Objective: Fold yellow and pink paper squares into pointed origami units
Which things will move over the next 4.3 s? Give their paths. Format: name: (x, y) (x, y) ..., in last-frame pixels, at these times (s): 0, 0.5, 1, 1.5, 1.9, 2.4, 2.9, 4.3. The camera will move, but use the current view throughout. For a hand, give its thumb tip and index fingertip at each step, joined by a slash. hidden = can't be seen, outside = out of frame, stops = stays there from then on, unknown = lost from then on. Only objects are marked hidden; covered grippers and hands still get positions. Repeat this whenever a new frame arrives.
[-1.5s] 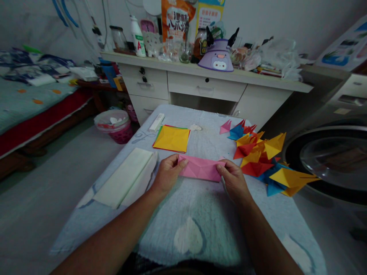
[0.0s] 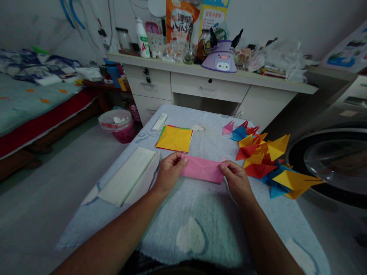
left hand: (188, 160)/(186, 162) (186, 158)/(186, 161) (189, 165)/(188, 169) (189, 166)/(189, 162) (192, 171)/(195, 172) (197, 181)/(195, 171) (187, 180)/(191, 169) (181, 181)/(190, 163)
right hand: (220, 166)/(221, 170) (219, 166)/(219, 170) (219, 166)/(219, 170) (218, 167)/(218, 163) (219, 170)/(215, 170) (202, 177)/(213, 171) (205, 180)/(218, 169) (220, 172)/(222, 158)

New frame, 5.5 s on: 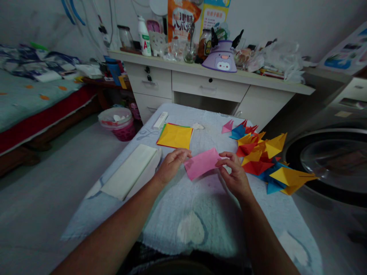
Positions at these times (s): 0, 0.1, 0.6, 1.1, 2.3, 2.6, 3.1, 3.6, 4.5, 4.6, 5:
pink paper square: (202, 163) (204, 166) (207, 171) (201, 172) (206, 156) (206, 156) (206, 159) (205, 163) (204, 166) stops
left hand: (187, 154)/(192, 158) (188, 156)/(191, 155) (192, 164)/(191, 154) (191, 163)/(188, 147) (191, 171)/(195, 153) (196, 165)/(194, 156) (194, 163)/(185, 146) (193, 158)/(193, 157) (189, 157)/(189, 159) (189, 158)/(189, 160) (190, 159)/(188, 162)
right hand: (220, 167)/(216, 167) (221, 167)/(218, 169) (224, 165)/(225, 169) (218, 169)/(218, 168) (223, 162)/(223, 164) (220, 163)/(225, 162) (222, 163)/(222, 155) (220, 163)/(219, 165) (221, 162)/(222, 168) (220, 162)/(222, 168) (218, 163)/(219, 170)

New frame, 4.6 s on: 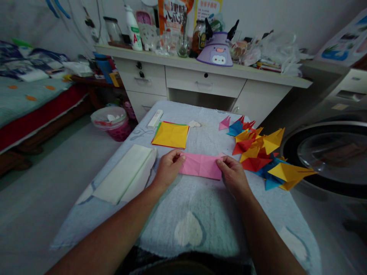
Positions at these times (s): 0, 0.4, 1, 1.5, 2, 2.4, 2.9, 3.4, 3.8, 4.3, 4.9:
left hand: (186, 157)/(186, 159) (186, 158)/(185, 161) (186, 159)/(185, 163) (186, 162)/(186, 164) (184, 166)/(189, 167) (193, 176)/(188, 167) (186, 176)/(184, 167) (178, 175)/(182, 169) (175, 175)/(182, 169) (173, 176)/(181, 169) (189, 175)/(182, 163)
right hand: (217, 160)/(219, 166) (215, 162)/(217, 168) (216, 163)/(217, 167) (215, 165)/(215, 164) (212, 169)/(209, 168) (197, 173)/(209, 168) (203, 174)/(216, 164) (216, 178)/(224, 163) (222, 179)/(223, 161) (223, 172)/(224, 161) (200, 176)/(210, 154)

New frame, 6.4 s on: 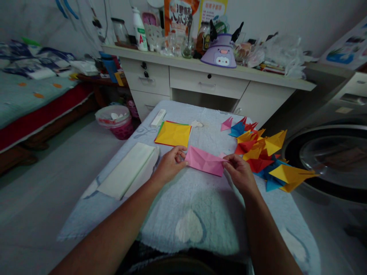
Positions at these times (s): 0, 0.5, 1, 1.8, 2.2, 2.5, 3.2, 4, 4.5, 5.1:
left hand: (187, 163)/(187, 151) (185, 162)/(186, 158) (189, 168)/(191, 158) (189, 177)/(195, 171) (188, 175)/(192, 176) (186, 176)/(189, 178) (188, 167)/(191, 155) (187, 176)/(188, 177) (188, 170)/(189, 165) (185, 168)/(190, 163)
right hand: (223, 162)/(225, 164) (222, 168)/(220, 158) (219, 171)/(214, 166) (210, 177)/(203, 171) (212, 175)/(207, 174) (215, 175)/(211, 177) (213, 168)/(216, 171) (210, 178)/(202, 170) (214, 170)/(213, 163) (213, 169)/(214, 163)

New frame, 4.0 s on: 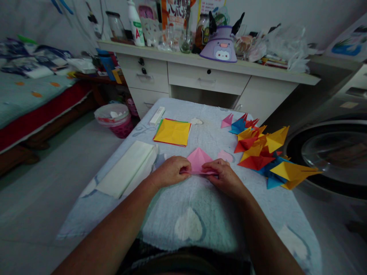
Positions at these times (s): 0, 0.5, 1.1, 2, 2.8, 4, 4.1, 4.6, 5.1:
pink paper square: (198, 163) (200, 163) (200, 162) (200, 161) (201, 172) stops
left hand: (187, 174)/(188, 175) (188, 168)/(189, 163) (185, 166)/(189, 161) (189, 164)/(188, 162) (196, 166)/(194, 170) stops
right hand: (209, 176)/(201, 168) (214, 167)/(213, 161) (213, 167)/(214, 161) (212, 168)/(212, 156) (210, 167)/(211, 171) (210, 163)/(211, 168) stops

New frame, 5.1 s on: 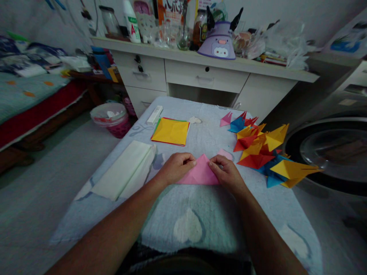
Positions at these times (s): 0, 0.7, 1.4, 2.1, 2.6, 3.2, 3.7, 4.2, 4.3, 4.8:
pink paper square: (201, 173) (201, 173) (198, 170) (196, 170) (195, 169) (194, 170) (195, 170) (193, 169) stops
left hand: (196, 163)/(194, 169) (196, 162)/(194, 169) (192, 160)/(192, 165) (191, 160)/(189, 163) (189, 161)/(188, 161) (186, 159)/(187, 161) (192, 171)/(192, 167) (184, 176)/(189, 165) (181, 175)/(187, 164) (182, 182)/(185, 180)
right hand: (209, 163)/(209, 168) (209, 162)/(209, 168) (205, 161)/(208, 160) (200, 169)/(195, 168) (199, 172)/(195, 166) (198, 172)/(194, 163) (197, 175)/(194, 163) (190, 176)/(194, 161) (190, 175)/(194, 161) (188, 176)/(194, 158)

